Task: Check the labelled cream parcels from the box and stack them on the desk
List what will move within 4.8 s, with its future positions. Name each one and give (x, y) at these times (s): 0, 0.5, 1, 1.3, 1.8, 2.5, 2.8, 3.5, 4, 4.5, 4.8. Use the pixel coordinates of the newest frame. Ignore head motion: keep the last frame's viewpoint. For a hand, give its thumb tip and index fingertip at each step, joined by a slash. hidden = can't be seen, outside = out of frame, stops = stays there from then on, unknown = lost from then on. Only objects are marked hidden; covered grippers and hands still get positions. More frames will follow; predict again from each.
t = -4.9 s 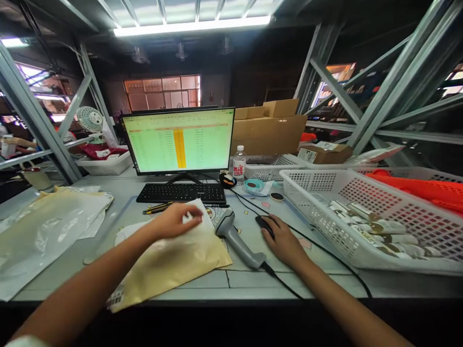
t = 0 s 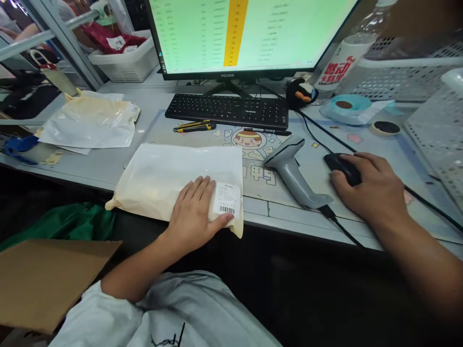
cream and white parcel with barcode label: (179, 185) (183, 176) (184, 177) (181, 179) (181, 180) (179, 186) (178, 183) stops
left hand: (228, 214)/(216, 184) (229, 224)/(217, 185) (229, 222)/(217, 186) (227, 221)/(218, 186) (225, 220)/(216, 186) (224, 213)/(217, 181) (225, 208)/(215, 178) (226, 205)/(217, 176) (222, 203)/(215, 176) (246, 151)/(241, 137) (260, 137)/(257, 121)
right hand: (331, 169)/(338, 155) (331, 169)/(339, 154) (330, 169)/(339, 153) (332, 169)/(340, 153) (330, 167)/(341, 153) (340, 167)/(338, 154) (341, 168)/(338, 154) (341, 170)/(335, 156) (349, 169)/(343, 155) stops

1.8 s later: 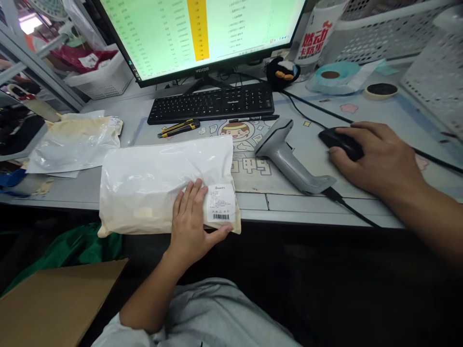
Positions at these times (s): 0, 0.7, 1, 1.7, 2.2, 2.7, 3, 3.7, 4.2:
left hand: (224, 221)/(207, 186) (222, 213)/(209, 181) (222, 208)/(207, 178) (221, 205)/(208, 176) (218, 203)/(206, 176) (228, 145)/(222, 130) (246, 126)/(241, 110) (257, 117)/(253, 99) (169, 228)/(188, 244)
right hand: (327, 144)/(337, 127) (338, 142)/(334, 127) (340, 142)/(333, 128) (340, 145)/(331, 130) (349, 142)/(339, 128) (346, 143)/(339, 128) (346, 144)/(341, 128) (345, 145)/(340, 128) (342, 147)/(335, 129)

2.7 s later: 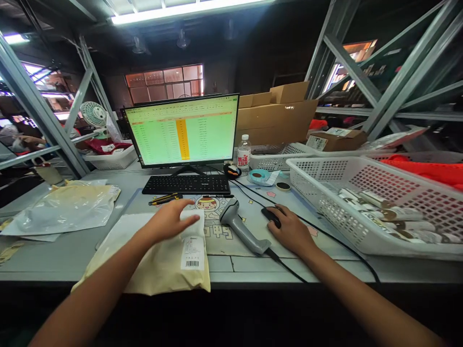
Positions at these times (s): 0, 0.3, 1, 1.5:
left hand: (198, 216)/(196, 205) (213, 202)/(210, 192) (219, 198)/(216, 186) (148, 292)/(161, 323)

